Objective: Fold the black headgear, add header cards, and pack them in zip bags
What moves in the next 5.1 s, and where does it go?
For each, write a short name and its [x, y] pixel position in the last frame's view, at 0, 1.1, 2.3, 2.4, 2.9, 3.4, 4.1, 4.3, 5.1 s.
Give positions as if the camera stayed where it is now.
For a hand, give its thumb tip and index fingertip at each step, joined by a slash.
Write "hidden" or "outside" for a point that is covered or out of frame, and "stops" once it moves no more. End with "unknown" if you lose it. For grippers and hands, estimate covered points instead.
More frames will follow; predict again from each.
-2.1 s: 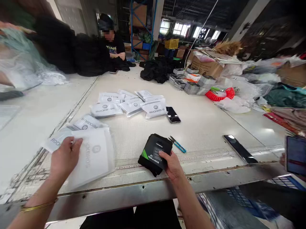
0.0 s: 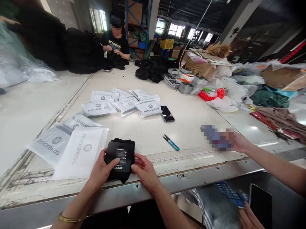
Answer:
black fabric headgear: [120, 159] [129, 162] [126, 163] [126, 164] [128, 165] [127, 163] [128, 160] stops
black and green header card: [120, 159] [117, 152] [126, 161] [127, 161] [129, 161] [162, 144] [130, 165] stops
left hand: [120, 155]/[113, 148] [116, 157]/[122, 155] [125, 163]/[117, 146] [125, 164]/[116, 147] [127, 173]/[118, 147] [126, 169]/[125, 153] [126, 166]/[123, 154] [126, 166]/[125, 158] [129, 167]/[126, 159]
right hand: [131, 166]/[133, 155] [140, 163]/[142, 155] [132, 159]/[140, 154] [133, 159]/[140, 152] [137, 158]/[141, 157] [165, 150]/[165, 149] [137, 161]/[140, 164] [135, 163]/[139, 165] [136, 161]/[139, 166]

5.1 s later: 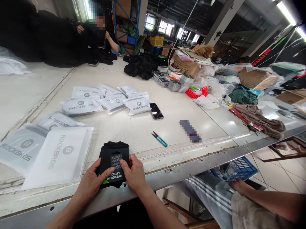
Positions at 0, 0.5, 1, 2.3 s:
left hand: [114, 167]/[112, 159] [113, 166]/[111, 157] [113, 166]/[110, 158] [112, 161]/[110, 152]
right hand: [123, 160]/[125, 165] [124, 162]/[127, 164] [132, 173]/[134, 174] [122, 165]/[123, 163]

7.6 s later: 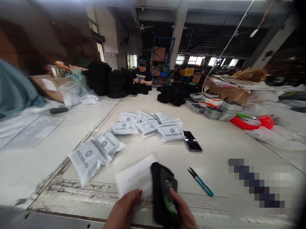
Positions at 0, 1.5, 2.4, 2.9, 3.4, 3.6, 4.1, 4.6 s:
frosted Rockbros zip bag: [135, 179] [135, 189] [134, 177] [131, 180] [125, 188] [129, 187] [132, 193] [136, 158]
left hand: [139, 202]/[143, 204] [159, 223]/[172, 209] unknown

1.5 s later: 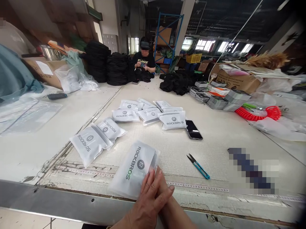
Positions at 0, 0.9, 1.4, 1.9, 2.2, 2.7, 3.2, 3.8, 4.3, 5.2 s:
frosted Rockbros zip bag: [136, 170] [134, 161] [132, 163] [126, 170] [130, 169] [133, 174] [137, 144] [142, 124] stops
frosted Rockbros zip bag: [88, 143] [88, 143] [88, 143] [88, 143] [88, 143] [88, 143] [88, 143] [82, 144] [128, 164] [137, 177]

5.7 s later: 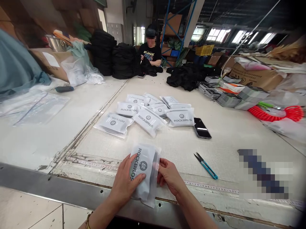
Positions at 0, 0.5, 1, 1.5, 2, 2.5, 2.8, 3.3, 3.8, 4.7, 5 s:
frosted Rockbros zip bag: [143, 172] [144, 172] [145, 170] [134, 176] [95, 160] stops
black fabric headgear: hidden hidden hidden [162, 166] [154, 172] [152, 170] [153, 170] [152, 167] [151, 163] [146, 166] [135, 167]
black and green header card: hidden hidden hidden [158, 159] [154, 162] [155, 161] [156, 163] [169, 156] stops
left hand: [140, 172]/[136, 154] [141, 174]/[134, 156] [140, 169]/[130, 152] [126, 150]/[124, 157] [130, 153]/[129, 140] [154, 174]/[152, 155] [157, 185]/[149, 154] [155, 195]/[152, 160] [153, 191]/[149, 159] [133, 167]/[135, 155] [120, 160]/[121, 149]
right hand: [153, 163]/[154, 161] [150, 169]/[150, 162] [146, 168]/[149, 157] [156, 167]/[156, 156] [158, 163]/[158, 155] [160, 166]/[164, 162] [160, 163]/[163, 162] [181, 155]/[184, 154] unknown

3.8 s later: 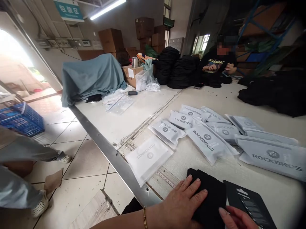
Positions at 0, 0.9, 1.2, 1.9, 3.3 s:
black fabric headgear: [208, 197] [205, 198] [193, 191] [188, 192] [172, 184]
left hand: outside/[206, 191] [190, 190]/[189, 175] [177, 173]/[174, 160] [169, 178]/[162, 159] [153, 176]/[152, 194]

